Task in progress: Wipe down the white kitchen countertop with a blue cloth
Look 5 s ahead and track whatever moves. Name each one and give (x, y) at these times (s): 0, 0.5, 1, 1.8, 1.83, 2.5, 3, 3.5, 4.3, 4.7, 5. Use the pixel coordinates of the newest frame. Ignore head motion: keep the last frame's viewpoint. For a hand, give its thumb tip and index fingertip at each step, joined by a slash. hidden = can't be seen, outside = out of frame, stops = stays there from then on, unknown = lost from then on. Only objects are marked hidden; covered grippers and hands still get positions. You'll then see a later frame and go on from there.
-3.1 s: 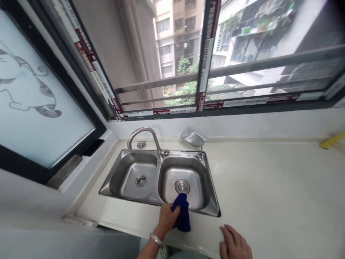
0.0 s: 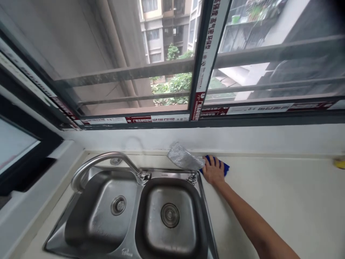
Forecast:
blue cloth: (215, 165) (221, 184) (240, 243) (229, 253) (226, 247) (211, 186) (209, 188) (218, 241) (206, 184) (205, 185) (208, 202)
right hand: (206, 166)/(205, 158) (212, 185)/(211, 174) (230, 244)/(226, 223) outside/(209, 237) (217, 251)/(208, 231) (202, 189)/(200, 179) (201, 194)/(198, 184) (212, 249)/(204, 238) (202, 187)/(197, 183) (200, 188)/(198, 184) (204, 206)/(201, 201)

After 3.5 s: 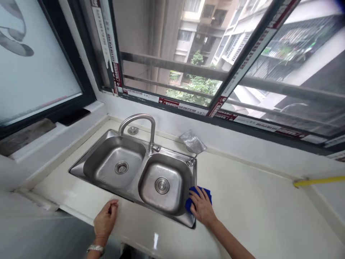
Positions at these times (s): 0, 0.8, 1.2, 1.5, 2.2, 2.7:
blue cloth: (198, 199) (198, 167) (198, 167) (198, 178) (191, 221) (145, 212)
right hand: (192, 203)/(188, 197) (195, 168)/(192, 165) (194, 168)/(192, 166) (194, 179)/(192, 177) (184, 225)/(181, 216) (139, 217)/(137, 204)

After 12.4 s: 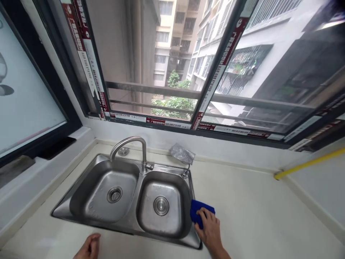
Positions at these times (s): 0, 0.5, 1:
blue cloth: (202, 213) (201, 219) (195, 184)
right hand: (200, 223)/(196, 213) (198, 230)/(194, 213) (189, 189)/(189, 177)

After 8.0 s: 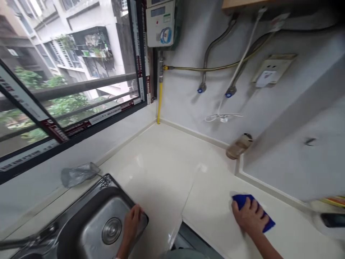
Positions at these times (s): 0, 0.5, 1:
blue cloth: (252, 211) (219, 178) (214, 166)
left hand: (137, 204)/(141, 215) (143, 193)/(145, 199) (154, 197)/(153, 198)
right hand: (233, 202)/(245, 194) (208, 175)/(216, 170) (203, 165)/(211, 160)

